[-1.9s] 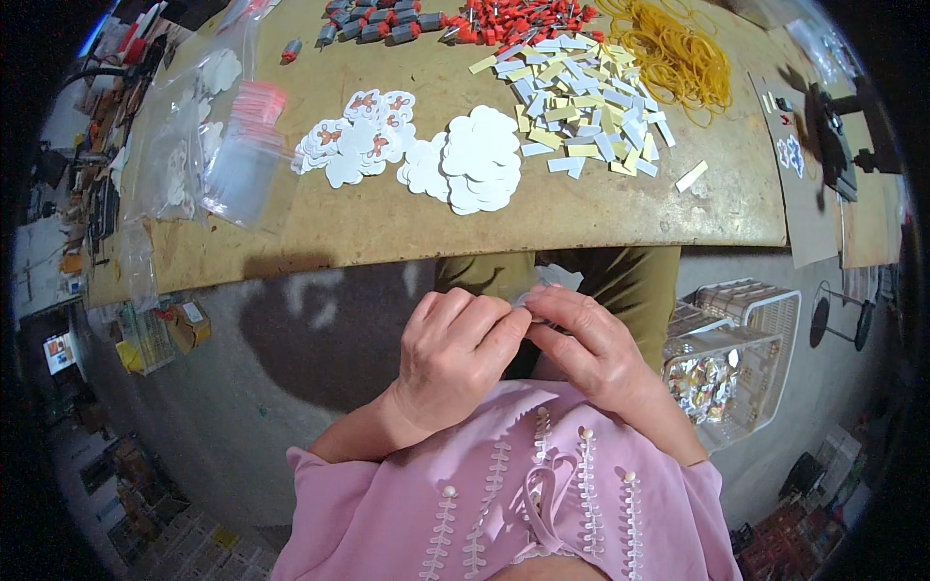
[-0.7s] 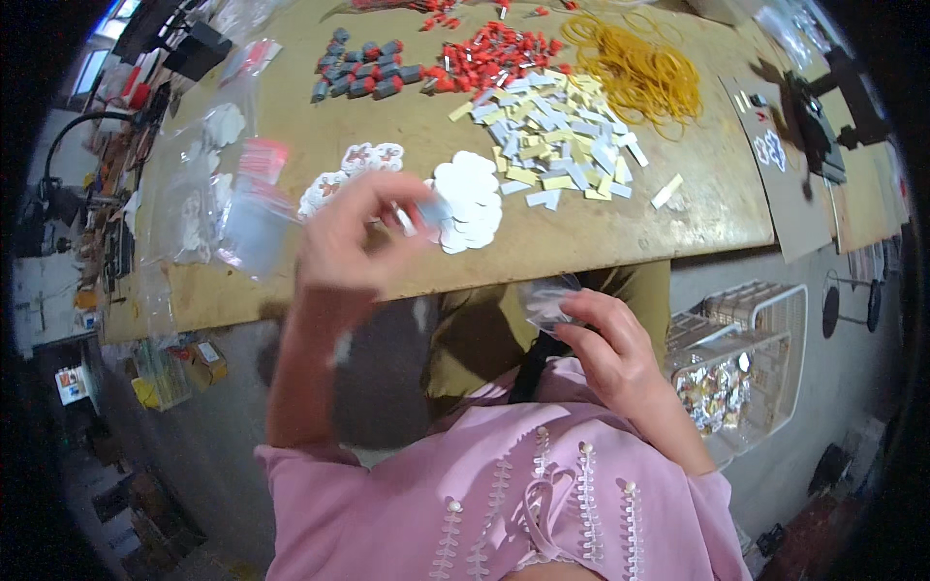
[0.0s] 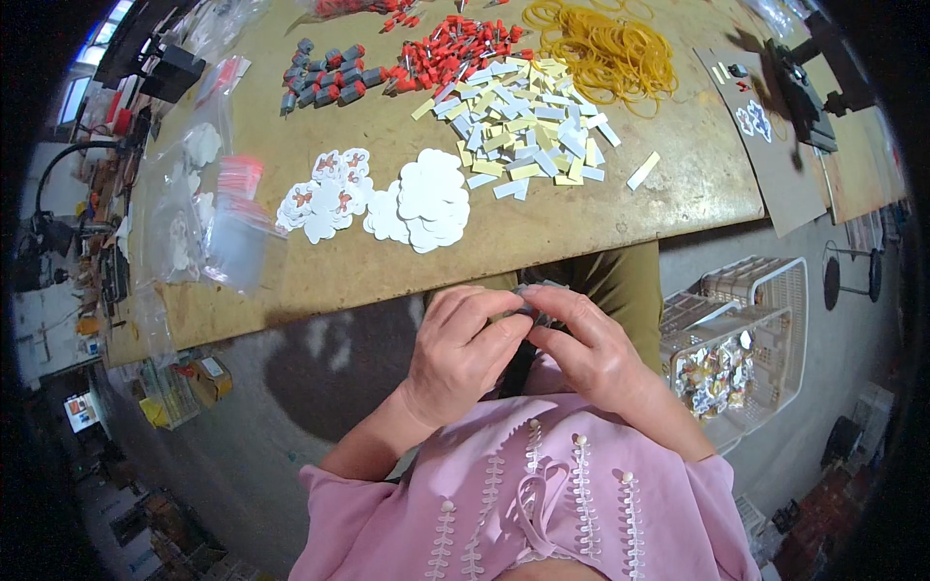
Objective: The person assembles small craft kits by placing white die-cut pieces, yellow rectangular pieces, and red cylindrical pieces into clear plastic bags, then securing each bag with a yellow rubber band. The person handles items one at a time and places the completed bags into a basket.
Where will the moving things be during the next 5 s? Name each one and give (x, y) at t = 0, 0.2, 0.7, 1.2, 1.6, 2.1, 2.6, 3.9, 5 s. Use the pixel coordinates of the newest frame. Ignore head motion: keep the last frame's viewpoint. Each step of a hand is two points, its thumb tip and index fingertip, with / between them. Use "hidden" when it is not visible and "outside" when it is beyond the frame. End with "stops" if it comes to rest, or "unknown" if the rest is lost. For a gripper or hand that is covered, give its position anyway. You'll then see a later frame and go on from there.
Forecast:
small clear zip bag: (539, 299) (536, 304) (542, 324) (546, 303) (559, 305) (567, 297) (634, 324) (628, 327) (618, 290)
white die-cut piece with orange print: hidden hidden hidden (548, 302) (555, 298) (564, 293) hidden hidden (601, 299)
grey and red cylindrical piece: (523, 302) (521, 302) hidden hidden hidden hidden hidden hidden (622, 286)
small red piece with metal pin: hidden hidden (390, 72) (393, 73) (582, 310) (594, 302) hidden hidden hidden
yellow rectangular strip: (644, 170) (644, 170) (644, 170) (644, 170) (644, 170) (644, 170) (649, 177) (592, 344) (543, 301)
left hand: (511, 326)/(522, 317) (495, 318)/(502, 306) (424, 186)/(428, 176) (385, 96)/(386, 90) (545, 309)/(564, 287) (574, 226)/(582, 211) (631, 175)/(630, 162) (584, 341)/(582, 326) (585, 298)/(588, 311)
right hand: (541, 351)/(540, 328) (540, 350)/(540, 327) (562, 358)/(550, 338) (579, 345)/(569, 323) (567, 337)/(564, 314) (591, 343)/(591, 318) (632, 367)/(642, 363) (641, 360)/(645, 347) (664, 281)/(661, 267)

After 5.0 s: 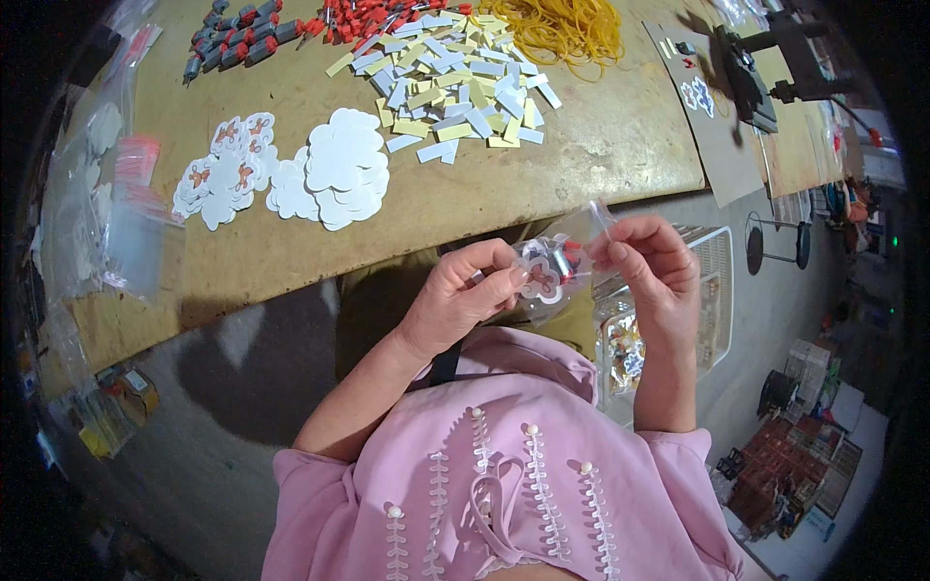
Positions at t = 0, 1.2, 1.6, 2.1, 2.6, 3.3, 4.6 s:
small clear zip bag: (559, 261) (544, 257) (514, 269) (474, 285) (510, 270) (532, 270) (512, 269)
yellow rectangular strip: (477, 277) (454, 293) (449, 299) hidden hidden hidden hidden
left hand: (523, 272)/(525, 285) (457, 260)/(481, 250) (365, 253)/(471, 269) (355, 294)/(463, 269) (518, 188)/(530, 184) (544, 40)/(558, 28) (516, 38)/(528, 27)
right hand: (611, 251)/(606, 236) (588, 274)/(585, 265) (508, 335)/(502, 310) (484, 345)/(479, 318) (533, 312)/(530, 280) (549, 310)/(552, 286) (521, 321)/(536, 284)

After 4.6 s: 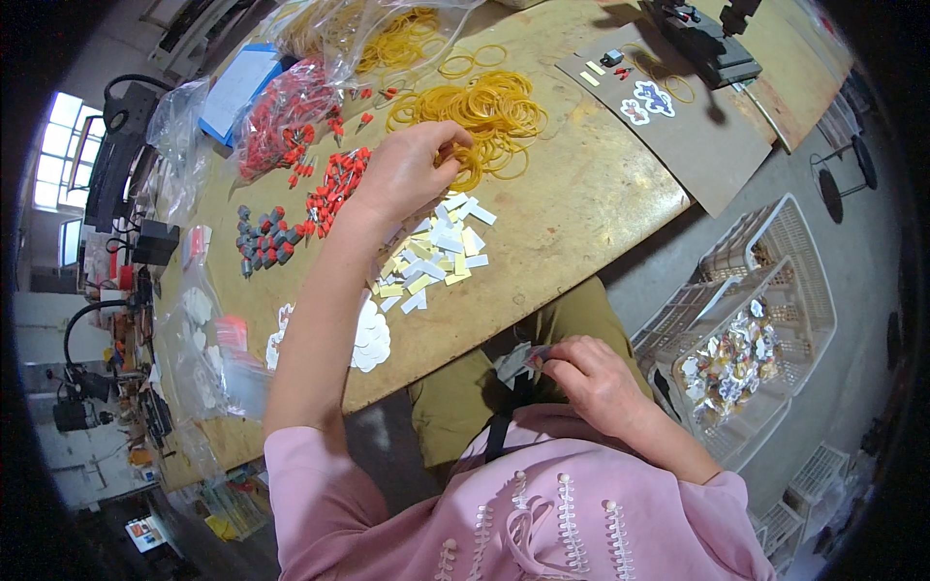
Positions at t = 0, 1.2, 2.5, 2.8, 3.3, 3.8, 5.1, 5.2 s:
small clear zip bag: (525, 360) (501, 376) (494, 391) (476, 404) (474, 396) hidden (478, 391) (479, 391)
bunch of yellow rubber bands: (462, 153) (459, 376) (492, 387) (474, 397) (470, 391) hidden (477, 398) (478, 397)
left hand: (453, 162)/(460, 143) (427, 350)/(439, 345) (469, 399)/(472, 389) (474, 425)/(470, 410) (456, 409)/(448, 391) (470, 422)/(466, 409) (463, 395)/(456, 390) (461, 394)/(454, 389)
right hand: (544, 402)/(548, 368) (513, 400)/(503, 384) (510, 413)/(491, 398) (505, 423)/(481, 409) (496, 413)/(479, 397) (499, 416)/(481, 404) (499, 379)/(492, 349) (497, 378)/(492, 348)

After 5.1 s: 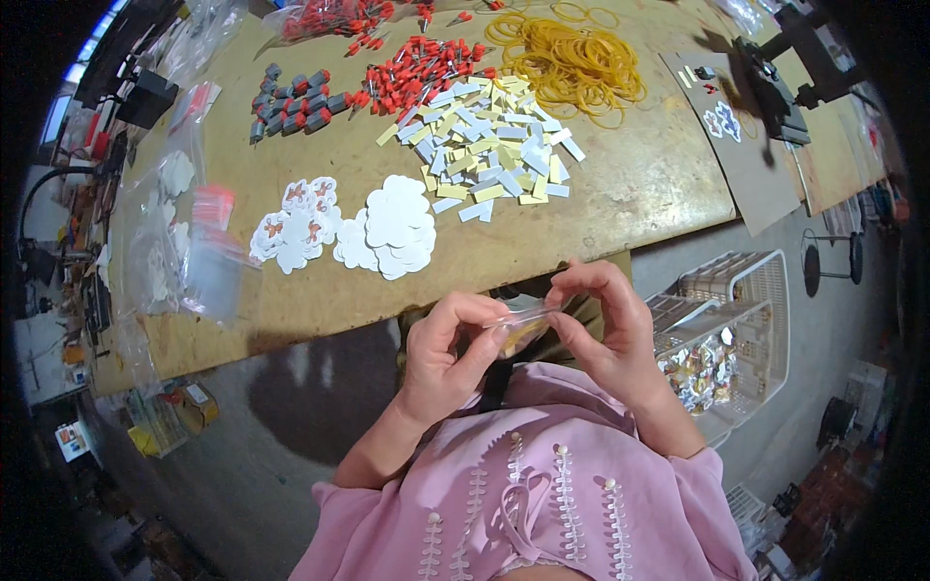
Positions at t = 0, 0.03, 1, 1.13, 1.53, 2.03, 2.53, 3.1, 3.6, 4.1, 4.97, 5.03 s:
small clear zip bag: (522, 328) (524, 328) (530, 335) (531, 336) (557, 332) hidden hidden hidden hidden hidden hidden hidden
bunch of yellow rubber bands: (519, 336) (521, 335) (531, 331) (532, 331) (558, 335) hidden hidden hidden hidden hidden hidden hidden
small clear zip bag: hidden hidden hidden hidden hidden hidden (303, 315) (483, 371) (510, 337) (517, 334) (508, 340) (509, 338)
left hand: (501, 329)/(496, 322) (499, 329)/(493, 320) (488, 335)/(479, 334) (506, 347)/(500, 317) (551, 366)/(554, 327) (312, 295)/(294, 284) (348, 334)/(331, 321) (456, 396)/(462, 387) (504, 342)/(498, 337) (495, 346)/(504, 341) (398, 245)/(389, 220) (396, 243)/(388, 220)
right hand: (546, 320)/(553, 284) (546, 318)/(552, 284) (559, 302)/(554, 301) (562, 294)/(557, 291) (542, 346)/(526, 298) (699, 342)/(693, 336) (652, 289)/(650, 287) (490, 343)/(491, 359) (508, 324)/(521, 337) (519, 321)/(527, 336) (536, 366)/(515, 350) (537, 364)/(517, 348)

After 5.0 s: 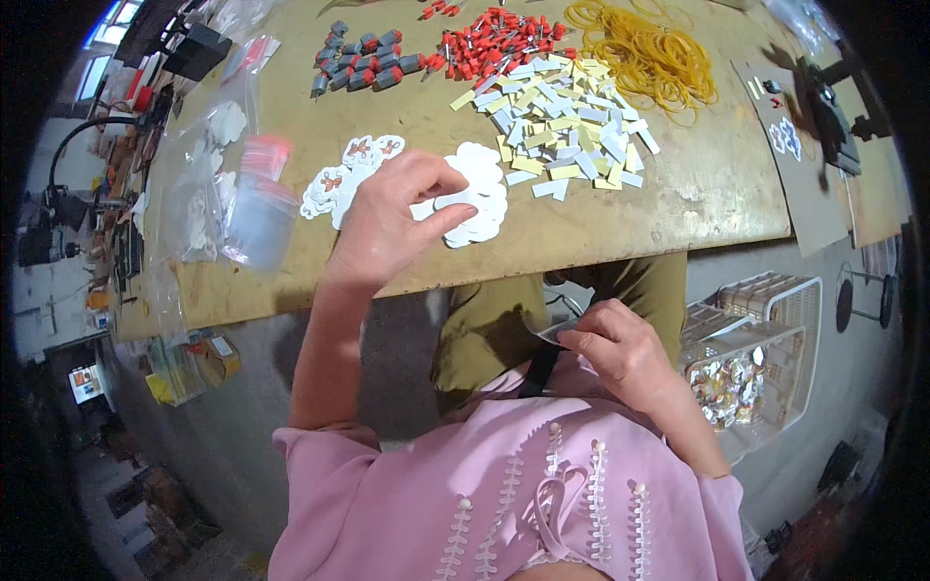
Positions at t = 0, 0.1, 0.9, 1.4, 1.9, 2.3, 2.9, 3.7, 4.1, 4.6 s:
small clear zip bag: (561, 324) (562, 322) (565, 296) (551, 311) (549, 319) (547, 324) (544, 313) (552, 305) (546, 332) (572, 314)
white die-cut piece with blue print: (469, 186) (472, 186) (448, 172) (545, 324) (546, 325) (548, 325) (548, 310) (557, 294) hidden hidden
white die-cut piece with orange print: hidden hidden hidden hidden hidden hidden (307, 212) (543, 321) hidden hidden
left hand: (465, 213)/(459, 186) (463, 209)/(458, 185) (428, 200)/(420, 189) (515, 336)/(524, 325) (525, 333)/(536, 324) (434, 272)/(431, 254) (331, 221)/(330, 212) (498, 341)/(519, 324) (416, 224)/(419, 213) (395, 90)/(392, 72)
right hand: (584, 354)/(567, 335) (585, 353)/(569, 333) (583, 340)/(574, 316) (555, 357)/(551, 335) (561, 351)/(548, 330) (571, 350)/(558, 331) (568, 354)/(555, 329) (558, 354)/(557, 332) (566, 363)/(558, 341) (589, 352)/(581, 330)

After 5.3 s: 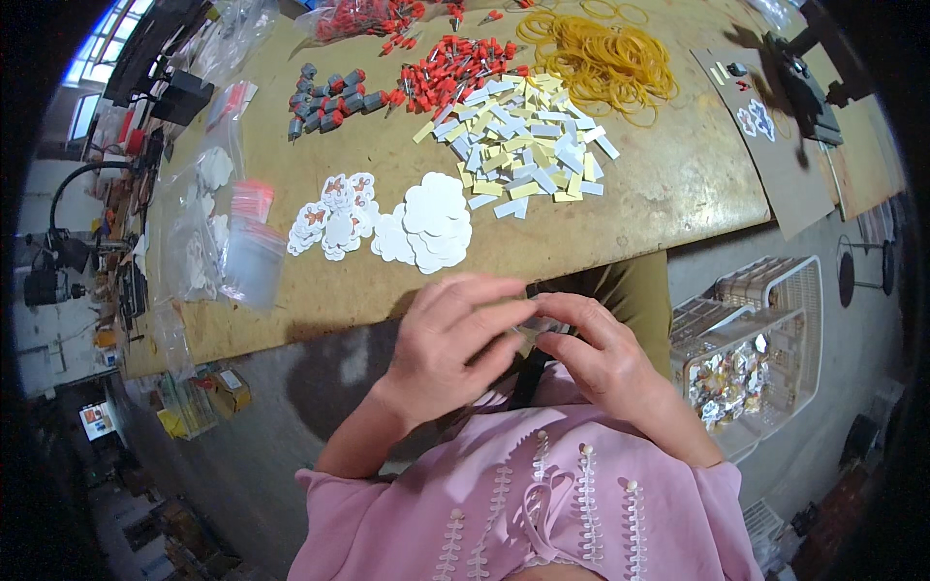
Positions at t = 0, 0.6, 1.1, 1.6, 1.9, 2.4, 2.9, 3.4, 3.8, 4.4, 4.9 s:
small clear zip bag: (539, 321) (548, 324) (557, 313) (559, 313) (565, 312) (563, 325) (580, 314) (580, 310) (576, 311) (571, 312) (564, 311)
white die-cut piece with blue print: hidden hidden (559, 307) (559, 309) (563, 307) (571, 304) (580, 303) (581, 303) (577, 303) (575, 304) (568, 302)
grey and red cylindrical piece: (535, 325) hidden hidden hidden hidden (556, 330) hidden hidden hidden hidden hidden
small red piece with metal pin: (395, 99) (395, 99) (395, 111) (395, 123) (554, 329) (551, 322) hidden hidden hidden hidden hidden
bunch of yellow rubber bands: hidden hidden hidden hidden hidden hidden hidden (537, 47) (564, 104) (565, 246) (523, 308)
left hand: (508, 327)/(517, 306) (394, 105)/(391, 93) (380, 138)/(375, 115) (400, 129)/(389, 119) (534, 323)/(538, 309) (497, 266)/(496, 256) (555, 91)/(536, 76) (533, 47)/(526, 40) (548, 104)/(547, 93) (548, 217)/(548, 225) (496, 280)/(502, 284)
right hand: (550, 357)/(544, 333) (570, 363)/(559, 341) (581, 352)/(574, 331) (587, 347)/(582, 330) (573, 353)/(573, 330) (577, 365)/(578, 342) (590, 356)/(590, 334) (593, 345)/(594, 329) (590, 345)/(589, 328) (581, 348)/(579, 331) (573, 357)/(566, 335)

